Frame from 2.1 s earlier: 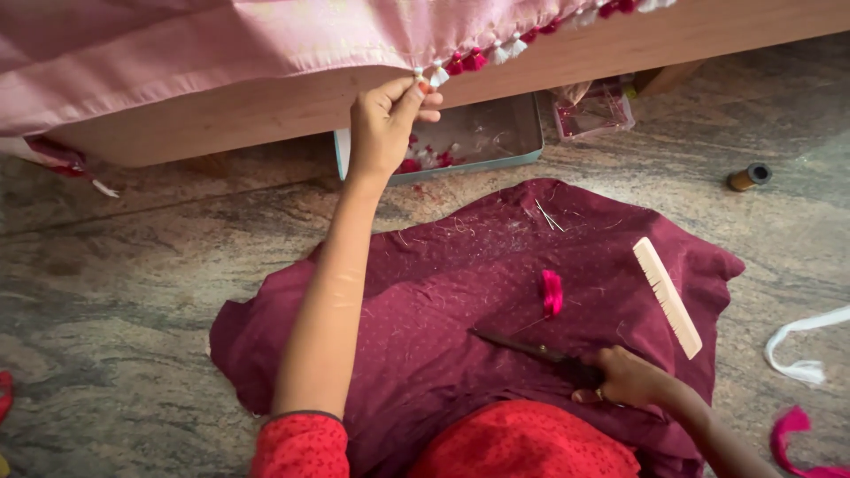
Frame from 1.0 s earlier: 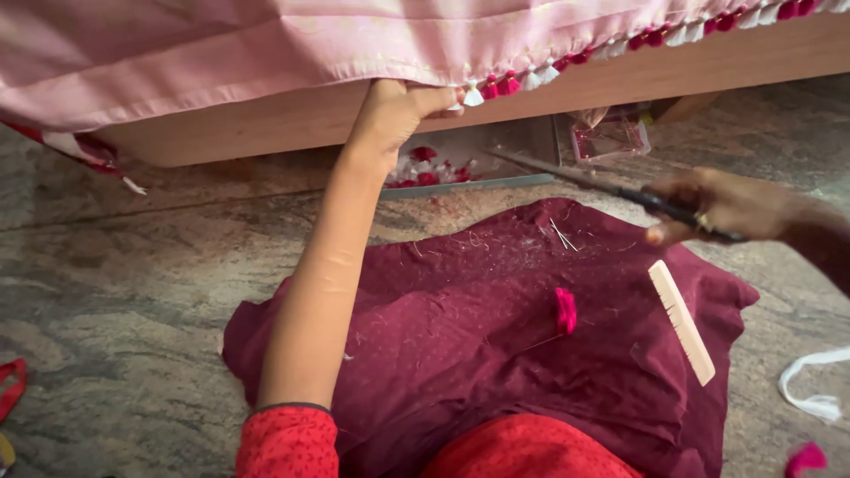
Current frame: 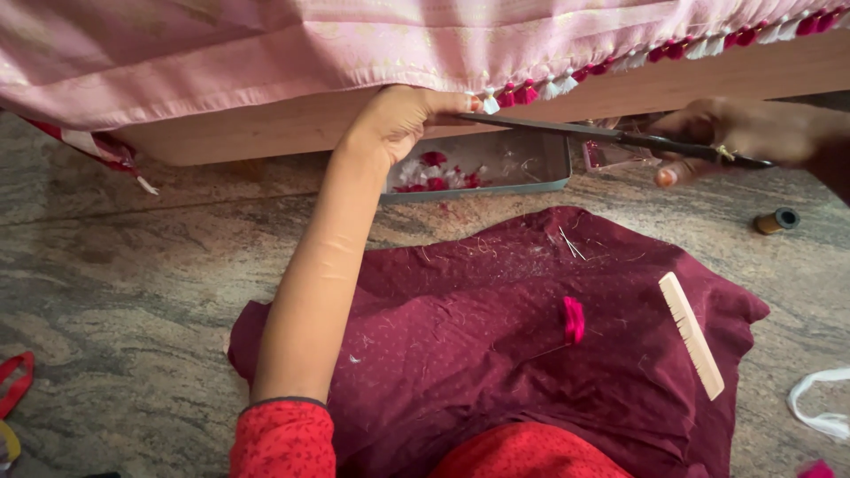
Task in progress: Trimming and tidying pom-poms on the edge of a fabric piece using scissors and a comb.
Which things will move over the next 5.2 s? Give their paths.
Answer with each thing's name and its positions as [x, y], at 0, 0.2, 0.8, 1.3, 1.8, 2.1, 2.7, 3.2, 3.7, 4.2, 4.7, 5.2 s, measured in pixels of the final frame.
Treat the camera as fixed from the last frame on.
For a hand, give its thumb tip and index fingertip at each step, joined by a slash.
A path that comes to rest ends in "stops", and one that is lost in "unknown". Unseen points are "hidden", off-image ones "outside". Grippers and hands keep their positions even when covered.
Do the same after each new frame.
right hand: [648, 187]/[665, 171] [665, 179]/[671, 161] [647, 178]/[649, 159] [652, 175]/[679, 160] [651, 175]/[675, 160] [654, 170]/[671, 158] [666, 175]/[678, 164] [668, 195]/[700, 180] [669, 179]/[683, 164] [657, 177]/[681, 162] [661, 178]/[684, 165] [664, 192]/[671, 175]

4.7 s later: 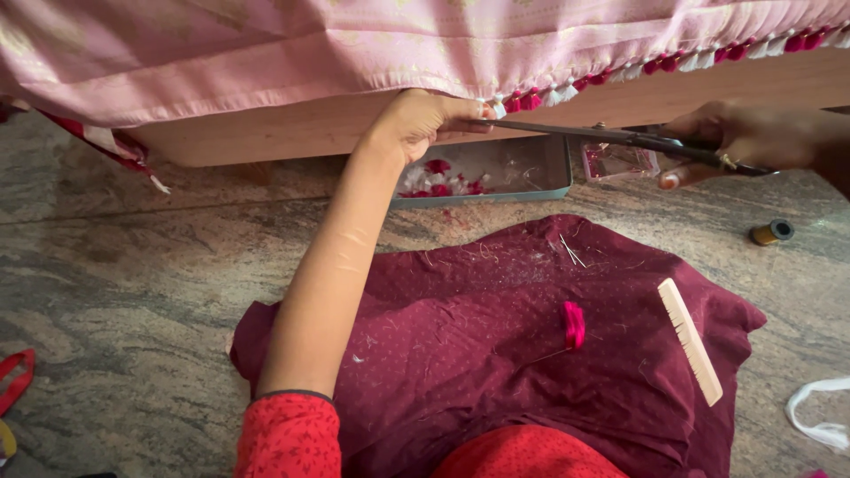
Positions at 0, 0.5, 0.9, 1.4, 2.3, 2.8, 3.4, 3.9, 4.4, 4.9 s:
large black-handled metal scissors: [630, 138] [633, 151] [622, 141] [618, 139] [619, 149] [622, 220] [571, 395] [582, 392] stops
left hand: [483, 109]/[487, 104] [482, 110]/[486, 106] [485, 109]/[487, 103] [484, 107]/[486, 103] [483, 109]/[485, 108] [466, 65]/[476, 87] [478, 126]/[491, 133] [471, 102]/[480, 105] [486, 129]/[485, 127] [472, 123]/[464, 128]
right hand: [664, 187]/[686, 175] [667, 201]/[674, 184] [653, 191]/[675, 180] [652, 189]/[676, 175] [651, 198]/[680, 180] [627, 263]/[630, 240] [616, 434]/[613, 420] [497, 253]/[497, 235] [498, 111]/[490, 124] [480, 118]/[464, 121]

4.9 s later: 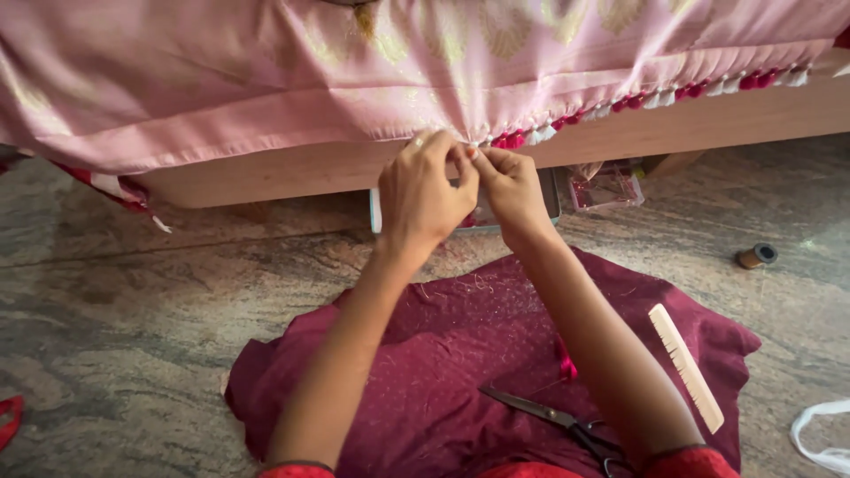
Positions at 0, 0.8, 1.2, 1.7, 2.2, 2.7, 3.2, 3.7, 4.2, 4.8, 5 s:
large black-handled metal scissors: [568, 422] [568, 422] [568, 422] [568, 422] [568, 422] [569, 420] [593, 358] [622, 201] [616, 186] [610, 184] [613, 193]
left hand: [463, 157]/[456, 162] [467, 166]/[473, 157] [475, 167]/[473, 166] [485, 160]/[478, 165] [467, 218]/[453, 198] [456, 143]/[463, 153] [460, 141]/[457, 135] [460, 153]/[460, 150] [462, 159]/[465, 155] stops
right hand: [471, 151]/[456, 154] [484, 168]/[478, 161] [488, 164]/[482, 166] [506, 193]/[501, 195] [589, 459]/[590, 450] [602, 463]/[585, 438] [644, 405]/[612, 384] [664, 240]/[658, 224] [640, 234]/[627, 210] [638, 230]/[638, 210] [659, 239]/[673, 219]

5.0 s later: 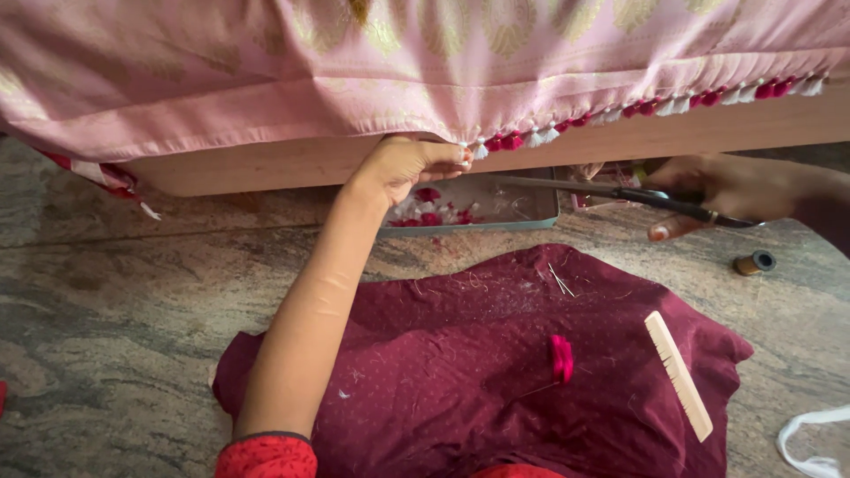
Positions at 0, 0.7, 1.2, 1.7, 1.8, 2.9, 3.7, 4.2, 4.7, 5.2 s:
large black-handled metal scissors: [616, 193] [612, 177] [616, 196] [610, 189] [608, 189] [569, 433] stops
left hand: [459, 151]/[464, 152] [465, 151]/[469, 149] [466, 150]/[470, 154] [468, 148]/[472, 151] [468, 148]/[472, 150] [462, 141]/[474, 150] [466, 171]/[470, 187] [520, 165]/[519, 174] [483, 149]/[470, 150] [484, 153]/[476, 156]
right hand: [660, 239]/[674, 219] [645, 225]/[648, 206] [651, 241]/[683, 219] [646, 234]/[662, 221] [640, 234]/[654, 221] [616, 472]/[611, 453] [469, 144]/[458, 154] [494, 168]/[484, 172] [492, 163]/[492, 163] [504, 193]/[508, 198]

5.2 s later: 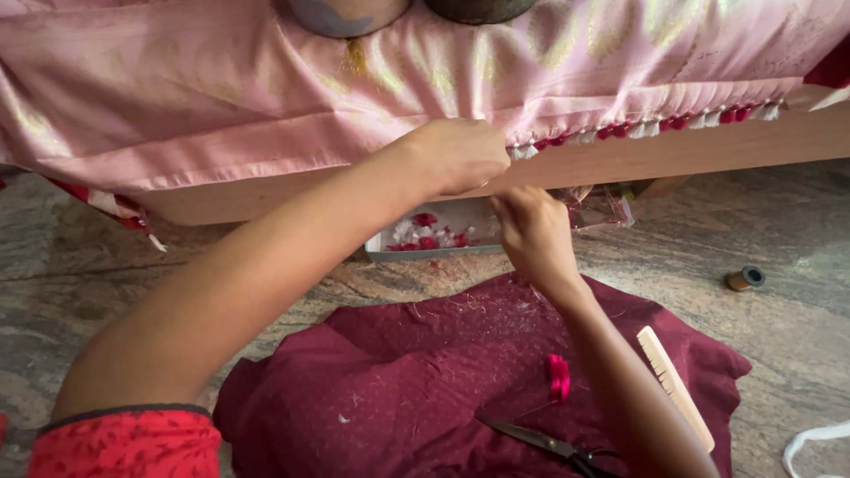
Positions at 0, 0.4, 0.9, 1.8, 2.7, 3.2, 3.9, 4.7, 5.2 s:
large black-handled metal scissors: [567, 451] [565, 456] [563, 407] [559, 229] [559, 218] [559, 221] [565, 230] stops
white thread tassel: hidden [486, 187] [482, 181] [477, 141] [477, 141] [477, 143] [469, 143] [466, 148] [462, 149]
left hand: [479, 171]/[471, 174] [468, 172]/[466, 177] [467, 175]/[483, 180] [473, 123]/[490, 123] [468, 123]/[482, 125] [469, 125]/[480, 129] [463, 131]/[476, 127] [458, 138]/[471, 134] [455, 138]/[466, 134]
right hand: [499, 209]/[503, 213] [591, 452]/[585, 437] unknown

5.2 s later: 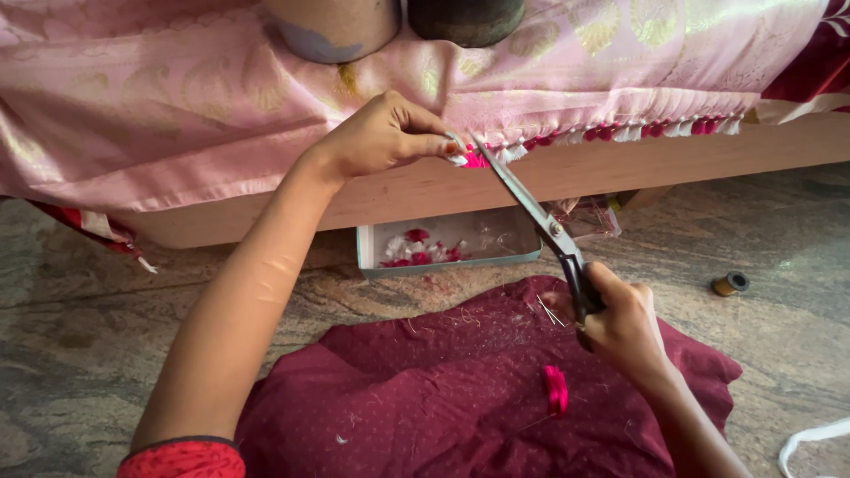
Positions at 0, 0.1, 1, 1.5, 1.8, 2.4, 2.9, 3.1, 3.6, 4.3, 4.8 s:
large black-handled metal scissors: [559, 238] [567, 233] [551, 229] [556, 229] [553, 229] [567, 229] [554, 224] [556, 228] [586, 311] [580, 360] [553, 406]
white thread tassel: [458, 159] [459, 159] [460, 161] [461, 154] [463, 155] [462, 153] [464, 154] [465, 162] [452, 180] [452, 168] [463, 179]
left hand: [451, 148]/[461, 145] [454, 150]/[464, 145] [453, 151]/[463, 146] [451, 144]/[464, 141] [455, 145]/[468, 140] [457, 143]/[467, 140] [457, 142]/[470, 139] [460, 165]/[472, 160] [453, 170]/[456, 171] [448, 158]/[443, 155] [461, 175]/[455, 169]
right hand: [550, 298]/[585, 307] [552, 301]/[595, 308] [547, 290]/[587, 297] [549, 295]/[592, 299] [548, 289]/[586, 296] [554, 299]/[603, 302] [547, 287]/[590, 293] [552, 291]/[591, 299] [587, 364]/[618, 363] [590, 412]/[624, 401] [570, 453]/[586, 434]

